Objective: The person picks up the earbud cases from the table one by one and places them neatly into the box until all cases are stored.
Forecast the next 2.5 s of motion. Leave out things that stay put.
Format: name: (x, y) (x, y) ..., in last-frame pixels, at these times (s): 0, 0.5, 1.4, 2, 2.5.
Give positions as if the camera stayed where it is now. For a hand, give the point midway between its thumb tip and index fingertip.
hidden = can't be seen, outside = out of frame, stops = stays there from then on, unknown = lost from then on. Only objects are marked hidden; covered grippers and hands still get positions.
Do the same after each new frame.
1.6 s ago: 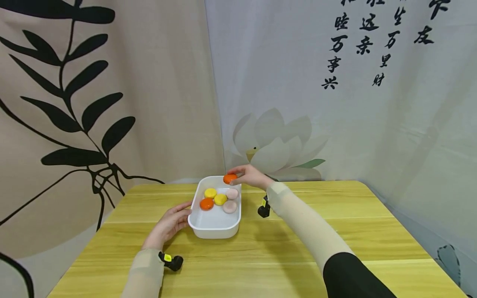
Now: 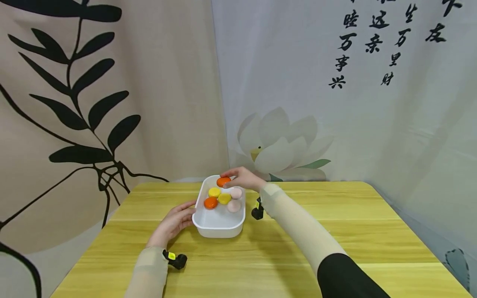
orange earbud case: (223, 182) (220, 184) (221, 192) (213, 217) (213, 217)
right hand: (217, 182) (214, 184) (215, 193) stops

